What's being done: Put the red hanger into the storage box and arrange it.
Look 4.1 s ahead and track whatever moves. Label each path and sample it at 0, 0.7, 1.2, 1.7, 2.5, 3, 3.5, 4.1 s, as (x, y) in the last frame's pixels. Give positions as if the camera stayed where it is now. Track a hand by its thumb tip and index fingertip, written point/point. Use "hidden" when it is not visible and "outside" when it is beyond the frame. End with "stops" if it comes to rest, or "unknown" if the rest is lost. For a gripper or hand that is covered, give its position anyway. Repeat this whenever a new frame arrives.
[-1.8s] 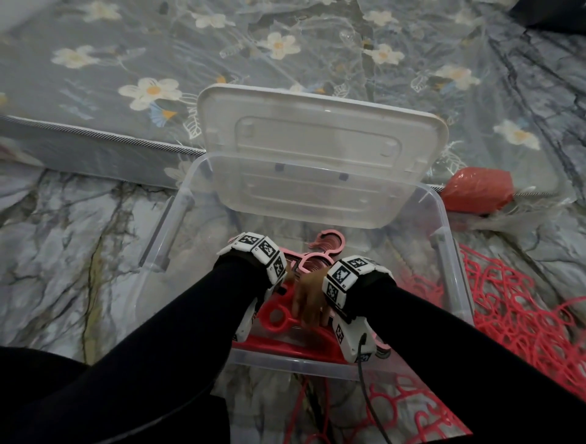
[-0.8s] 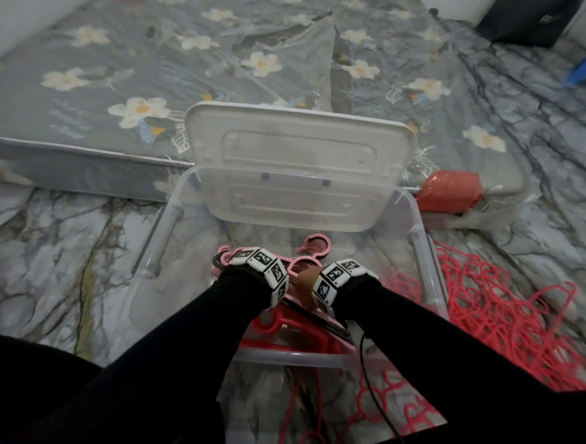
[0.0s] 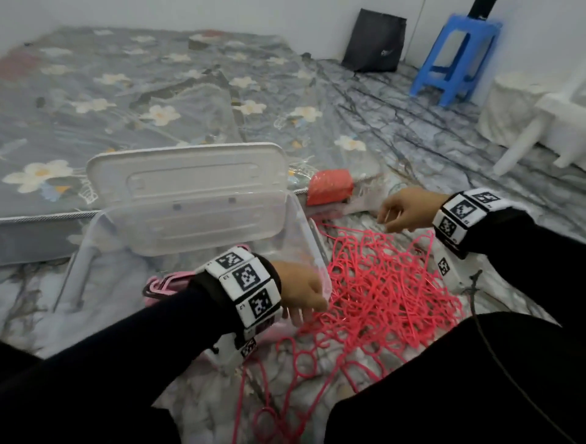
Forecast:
tangled bunch of red hangers: (385, 288) (385, 288) (385, 288) (379, 282) (413, 283) (408, 276) (408, 274) (399, 274)
left hand: (324, 304)/(312, 313) (267, 378)/(270, 369) (270, 379)/(264, 382) (307, 348)/(310, 346) (371, 268)/(365, 269) (366, 262)/(359, 263) (364, 249)/(363, 252) (364, 303)/(363, 306)
right hand: (387, 228)/(383, 224) (334, 331)/(323, 320) (333, 341)/(326, 339) (396, 307)/(389, 304) (457, 323)/(457, 324) (462, 286)/(456, 286) (469, 327)/(465, 327) (426, 314)/(423, 316)

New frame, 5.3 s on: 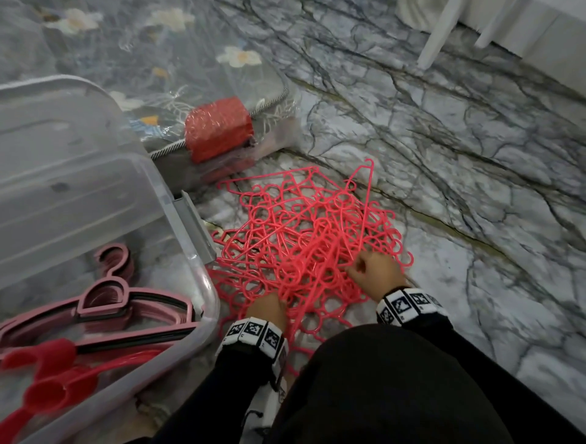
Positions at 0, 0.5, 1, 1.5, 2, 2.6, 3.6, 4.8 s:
tangled bunch of red hangers: (311, 243) (308, 243) (310, 248) (310, 247) (310, 247) (313, 248) (320, 241) (360, 163)
left hand: (281, 297)/(278, 302) (254, 260)/(252, 266) (301, 286)/(258, 264) (305, 284)/(260, 259) (288, 259)/(252, 253) (298, 271)/(257, 260) (323, 278)/(295, 262) (370, 201)/(323, 159)
right hand: (348, 267)/(356, 272) (332, 258)/(368, 236) (335, 285)/(365, 257) (332, 272)/(349, 256) (321, 264)/(365, 254) (326, 270)/(369, 252) (332, 267)/(346, 251) (395, 189)/(423, 156)

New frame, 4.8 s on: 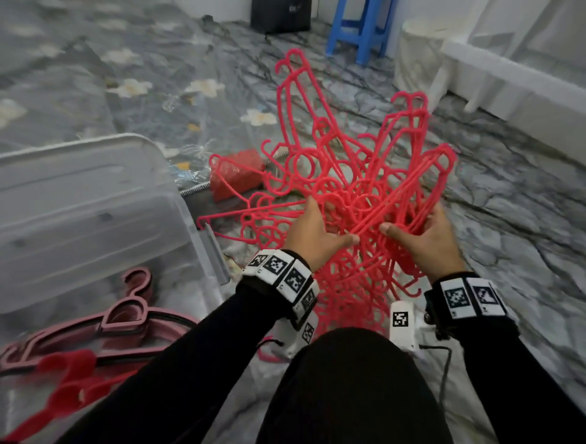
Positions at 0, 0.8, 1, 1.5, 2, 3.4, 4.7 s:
tangled bunch of red hangers: (353, 206) (228, 64) (80, 36) outside outside outside outside
left hand: (360, 236)/(323, 202) (250, 106)/(190, 73) (130, 77)/(53, 38) outside outside outside outside
right hand: (381, 228)/(403, 202) (281, 78)/(313, 31) (168, 44)/outside outside (8, 275)/(54, 239) outside (28, 221)/(26, 218)

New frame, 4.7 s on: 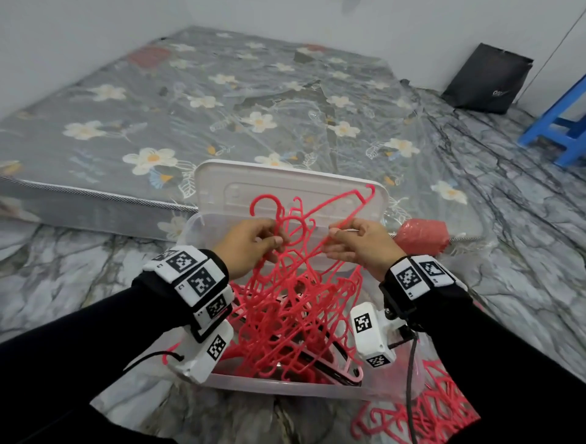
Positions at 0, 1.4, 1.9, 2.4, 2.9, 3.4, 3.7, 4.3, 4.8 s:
neat stack of thin red hangers: (302, 238) (295, 226) (291, 222) (284, 218) (299, 235) (303, 238) (282, 179) (314, 215) (312, 219)
thin red hanger: hidden (309, 263) (335, 268) (341, 262) (339, 272) (337, 275) (350, 254) (326, 233) (318, 221)
left hand: (279, 237)/(287, 239) (266, 225)/(274, 227) (264, 220)/(270, 220) (262, 214)/(269, 215) (275, 236)/(280, 238) (277, 246)/(282, 245) (256, 187)/(263, 185) (294, 219)/(305, 223) (302, 215)/(314, 216)
right hand: (329, 231)/(329, 230) (308, 253)/(310, 254) (337, 259)/(335, 255) (340, 237)/(344, 233) (348, 252)/(348, 247) (342, 265)/(336, 253) (367, 236)/(360, 226) (318, 220)/(318, 208) (317, 212)/(329, 209)

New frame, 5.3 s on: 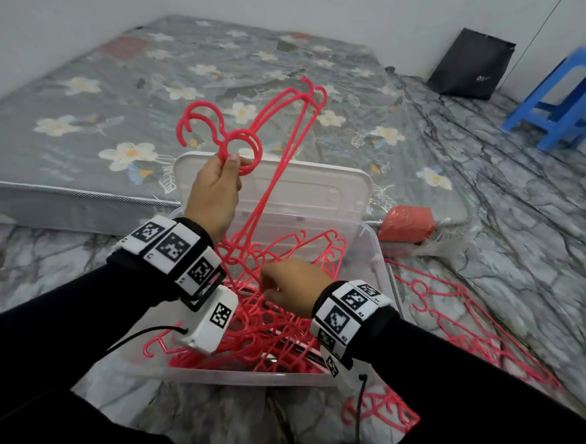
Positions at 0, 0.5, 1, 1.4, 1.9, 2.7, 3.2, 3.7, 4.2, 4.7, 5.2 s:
neat stack of thin red hangers: (258, 165) (236, 146) (254, 192) (251, 192) (269, 199) (237, 177) (263, 189) (291, 204) (283, 228) (237, 200) (236, 201)
thin red hanger: hidden hidden (273, 251) (276, 253) (279, 237) (273, 204) (295, 217) (294, 213) hidden hidden hidden
left hand: (233, 153)/(250, 164) (212, 151)/(227, 152) (259, 182)/(238, 196) (254, 178)/(238, 196) (271, 191)/(265, 201) (222, 153)/(232, 172) (262, 169)/(258, 191) (297, 212)/(283, 211) (277, 215)/(267, 219) (220, 184)/(207, 194) (220, 185)/(209, 194)
right hand: (267, 287)/(262, 284) (259, 269)/(247, 267) (295, 246)/(285, 246) (298, 252)/(290, 246) (300, 220)/(293, 214) (296, 216)/(290, 207) (289, 217)/(285, 219) (289, 212)/(285, 216) (320, 218)/(300, 203) (266, 282)/(262, 270) (276, 268)/(268, 270)

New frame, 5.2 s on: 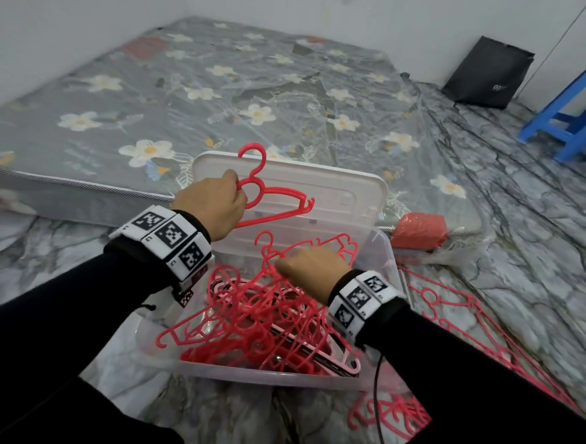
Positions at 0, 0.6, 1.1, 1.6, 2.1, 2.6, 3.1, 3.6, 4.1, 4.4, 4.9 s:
neat stack of thin red hangers: (255, 201) (285, 216) (268, 203) (259, 197) (283, 203) (274, 199) (274, 197) (264, 183) (255, 161) (261, 172) (263, 185)
thin red hanger: (270, 288) (295, 226) hidden hidden hidden hidden hidden hidden hidden hidden hidden
thin red hanger: hidden hidden (259, 299) (262, 285) (301, 209) hidden hidden hidden hidden hidden hidden
thin red hanger: (273, 261) (273, 261) (273, 261) (273, 261) (273, 261) (273, 261) (274, 267) (279, 265) (321, 229) (332, 249) (333, 236)
left hand: (240, 184)/(229, 193) (285, 208)/(271, 212) (260, 184)/(248, 194) (252, 180)/(238, 194) (290, 195)/(270, 205) (265, 189)/(254, 196) (264, 189)/(253, 196) (257, 176)/(246, 185) (244, 155)/(233, 159) (252, 167)/(240, 170) (255, 179)/(248, 181)
right hand: (291, 269)/(282, 270) (333, 215)/(335, 214) (281, 296)/(274, 283) (297, 249)/(287, 252) (340, 197)/(332, 195) (315, 256)/(308, 253) (284, 261)/(278, 237) (284, 239)/(279, 239) (323, 200)/(319, 199) (333, 226)/(325, 224) (337, 207)/(332, 211)

